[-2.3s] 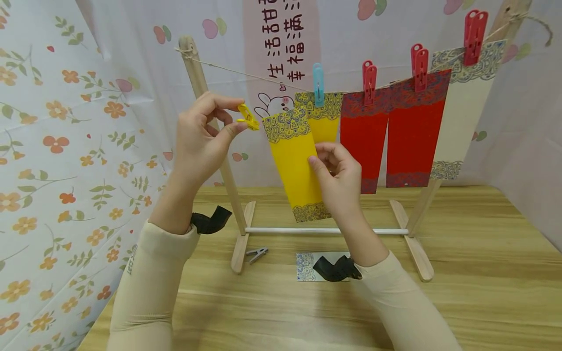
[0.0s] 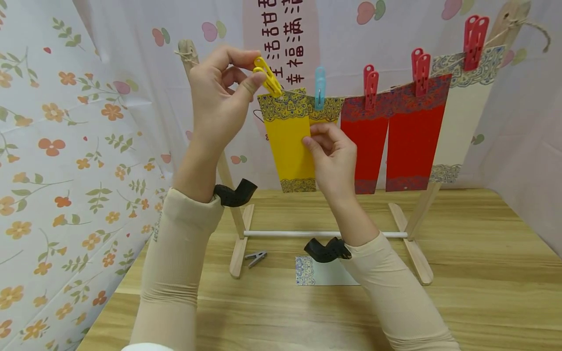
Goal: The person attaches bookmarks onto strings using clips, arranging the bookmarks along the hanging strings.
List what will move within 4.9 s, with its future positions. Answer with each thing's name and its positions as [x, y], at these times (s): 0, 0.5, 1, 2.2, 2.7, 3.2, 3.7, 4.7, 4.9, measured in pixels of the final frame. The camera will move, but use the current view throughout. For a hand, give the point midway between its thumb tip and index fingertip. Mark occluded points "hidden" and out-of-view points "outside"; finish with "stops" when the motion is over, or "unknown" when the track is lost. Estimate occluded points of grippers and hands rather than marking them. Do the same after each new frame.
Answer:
yellow bookmark with patterned ends: [289, 143] [285, 142] [285, 146] [277, 145] stops
yellow clip: [268, 76] [270, 84] [273, 89] [277, 86] stops
left hand: [266, 65] [269, 69] [273, 75] [252, 101] [245, 159] [240, 202] [253, 235] [256, 266] [255, 267]
right hand: [308, 134] [305, 133] [304, 138] [327, 216] [324, 241] [323, 259] [326, 271] [332, 274] [331, 274]

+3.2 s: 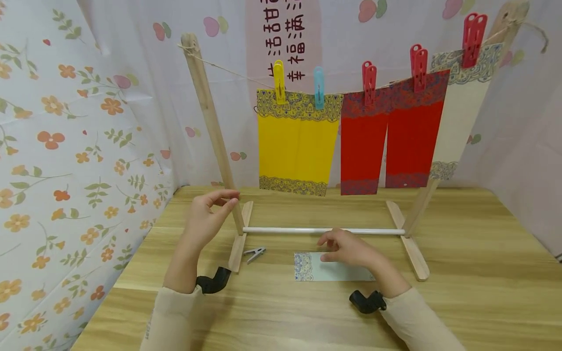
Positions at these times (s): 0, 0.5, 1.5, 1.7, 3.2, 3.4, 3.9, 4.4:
gray clip: [255, 253] [255, 253] [255, 253] [255, 254] [257, 238] [257, 235] [255, 225] [250, 215]
left hand: [240, 197] [253, 231] [256, 262] [255, 263] [258, 231] [259, 228] [259, 219] [253, 209]
right hand: [322, 254] [325, 266] [331, 269] [330, 269] [328, 260] [327, 259] [325, 255] [322, 253]

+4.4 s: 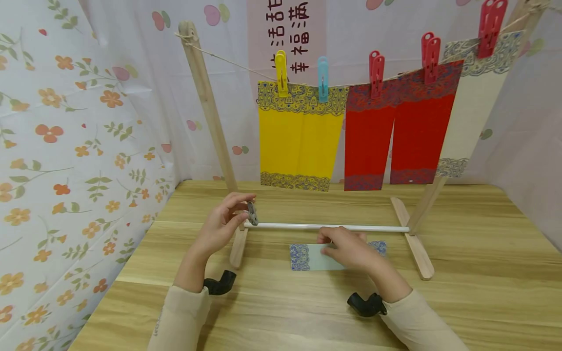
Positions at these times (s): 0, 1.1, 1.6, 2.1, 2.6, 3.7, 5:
gray clip: [251, 212] [217, 163] [219, 137] [217, 120] [212, 95] [215, 54] [213, 38]
pale green bookmark with blue patterned ends: [338, 256] [309, 239] [285, 218] [274, 196] [270, 174] [253, 139] [250, 121]
left hand: [254, 205] [218, 160] [221, 133] [221, 116] [215, 88] [216, 41] [213, 22]
right hand: [325, 250] [304, 233] [291, 210] [281, 185] [278, 162] [260, 125] [262, 110]

